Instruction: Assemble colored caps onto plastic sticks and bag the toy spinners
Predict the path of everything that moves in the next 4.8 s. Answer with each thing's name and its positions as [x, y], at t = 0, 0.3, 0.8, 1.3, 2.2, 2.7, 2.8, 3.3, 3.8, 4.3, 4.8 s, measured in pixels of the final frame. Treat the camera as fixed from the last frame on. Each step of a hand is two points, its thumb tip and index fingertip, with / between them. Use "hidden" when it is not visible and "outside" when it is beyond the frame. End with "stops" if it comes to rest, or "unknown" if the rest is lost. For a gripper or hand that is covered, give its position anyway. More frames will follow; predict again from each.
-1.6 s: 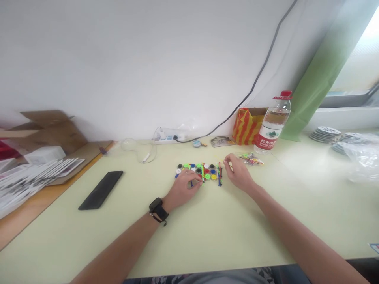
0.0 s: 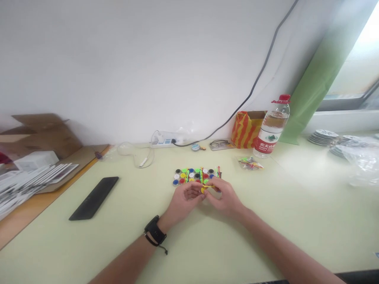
yellow round cap: [203, 189] [197, 184] [200, 186] [201, 189] [201, 195] [202, 188] [202, 188] [202, 187] [199, 184] [195, 179] [201, 185]
yellow plastic stick: [208, 187] [213, 176] [197, 187] [196, 191] [202, 193] [204, 192] [204, 192] [203, 187] [201, 184] [198, 179] [202, 187]
left hand: [207, 196]/[206, 188] [202, 190]/[198, 183] [204, 194]/[201, 185] [205, 193]/[205, 188] [204, 198]/[201, 197] [203, 192]/[202, 186] [202, 191]/[202, 184] [201, 191]/[200, 184] [198, 186]/[199, 179] [193, 180]/[196, 175] [199, 186]/[200, 181]
right hand: [206, 192]/[207, 190] [216, 178]/[214, 181] [208, 189]/[204, 182] [209, 192]/[204, 188] [207, 191]/[205, 189] [209, 185]/[208, 181] [210, 185]/[207, 186] [213, 180]/[210, 197] [211, 181]/[213, 185] [222, 181]/[218, 179] [211, 188]/[210, 189]

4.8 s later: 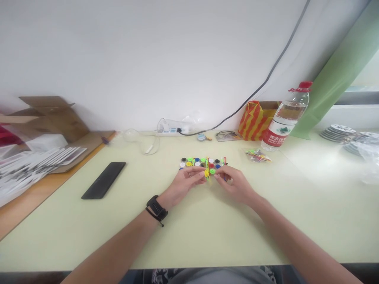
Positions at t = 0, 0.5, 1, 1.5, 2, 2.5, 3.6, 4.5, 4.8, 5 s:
yellow round cap: [207, 174] [213, 173] [240, 166] hidden hidden hidden hidden [242, 166] stops
yellow plastic stick: [208, 175] [212, 173] [238, 165] hidden hidden hidden hidden hidden hidden hidden
green plastic stick: hidden hidden [224, 168] [224, 168] [226, 167] [224, 165] [223, 162] [221, 171] [214, 178] [214, 178]
left hand: [205, 174]/[206, 170] [210, 178]/[210, 174] [210, 180]/[210, 180] [210, 180]/[209, 181] [211, 180]/[209, 181] [211, 181]/[209, 181] [210, 181]/[210, 181] [210, 181]/[210, 179] [211, 181]/[212, 175] [210, 181]/[210, 175]
right hand: [217, 177]/[215, 178] [216, 177]/[218, 183] [243, 170]/[247, 176] [230, 169]/[227, 167] [227, 173]/[223, 169] [227, 170]/[224, 170] [227, 165]/[225, 163] [218, 175]/[217, 174] [211, 181]/[207, 179] [212, 182]/[207, 181]

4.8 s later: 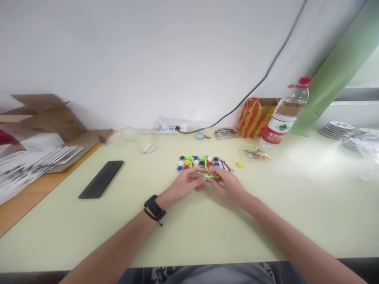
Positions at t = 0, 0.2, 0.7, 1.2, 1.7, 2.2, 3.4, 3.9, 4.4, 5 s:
green plastic stick: [213, 177] [212, 177] [213, 164] [202, 177] [200, 179] [207, 178] [207, 175] [207, 178] stops
right hand: [210, 179]/[205, 178] [210, 180]/[205, 179] [219, 168]/[212, 164] [212, 177]/[208, 173] [211, 178]/[210, 174] [212, 174]/[209, 173] [217, 171]/[221, 187] [211, 178]/[213, 178] [213, 177]/[210, 161] [211, 178]/[214, 177]

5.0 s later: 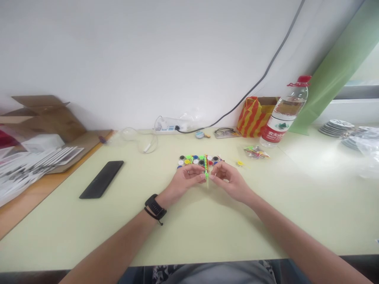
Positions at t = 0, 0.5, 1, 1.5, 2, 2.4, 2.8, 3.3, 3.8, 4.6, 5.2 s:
green round cap: [207, 175] [207, 174] [206, 174] [206, 173] [205, 172] [206, 174] [207, 174] [207, 174] [206, 173] [207, 176] [236, 159]
green plastic stick: [207, 178] [208, 174] [207, 179] [207, 173] [206, 172] [209, 180] [208, 179] [208, 179] [208, 173] [208, 177] [233, 158]
right hand: [210, 177]/[214, 177] [211, 177]/[210, 161] [212, 175]/[216, 181] [213, 175]/[210, 163] [217, 167]/[229, 187] [211, 175]/[213, 173] [213, 174]/[217, 152] [211, 176]/[212, 175] [211, 175]/[211, 159] [210, 176]/[210, 175] [229, 160]/[230, 162]

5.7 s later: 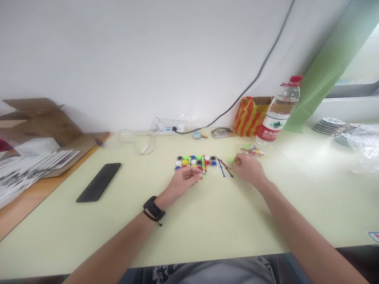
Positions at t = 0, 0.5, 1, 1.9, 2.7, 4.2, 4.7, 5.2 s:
blue round cap: [214, 163] [214, 163] [214, 163] [214, 163] [214, 163] [214, 163] [210, 189] [213, 189]
blue plastic stick: [221, 168] [221, 168] [221, 172] hidden [225, 171] [225, 167] [215, 184] [211, 171]
red plastic stick: [226, 167] [226, 167] [226, 167] [226, 167] hidden [222, 156] stops
black plastic stick: [227, 170] [227, 170] [221, 161] [227, 177] [219, 167] [222, 163] stops
left hand: [205, 176]/[203, 176] [205, 176]/[204, 176] [206, 176]/[204, 177] [205, 177]/[203, 176] [205, 177]/[204, 177] [205, 178]/[204, 177] [212, 196]/[212, 188] [214, 200]/[218, 187]
right hand: [236, 164]/[237, 166] [233, 164]/[227, 160] [226, 168]/[221, 171] [232, 159]/[236, 165] [228, 172]/[220, 168] [227, 168]/[221, 169] [220, 186]/[214, 191] [216, 172]/[207, 173]

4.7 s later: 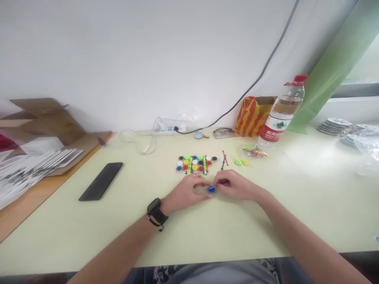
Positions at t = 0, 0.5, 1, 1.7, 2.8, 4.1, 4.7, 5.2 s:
blue round cap: [211, 189] [215, 189] [205, 181] [206, 182] [202, 180] [205, 173] stops
blue plastic stick: [217, 185] [213, 171] [199, 185] [206, 186] [208, 180] [206, 176] [206, 176] [203, 174]
left hand: [214, 196]/[214, 189] [216, 201]/[220, 188] [211, 187]/[209, 180] [212, 188]/[206, 184] [207, 185]/[206, 182] [204, 175]/[204, 170] [205, 176]/[205, 171] [203, 171]/[205, 168]
right hand: [222, 187]/[216, 191] [218, 173]/[208, 173] [213, 186]/[207, 178] [213, 172]/[212, 167] [212, 175]/[209, 172] [212, 177]/[211, 154] [218, 165]/[224, 182] [211, 177]/[205, 167]

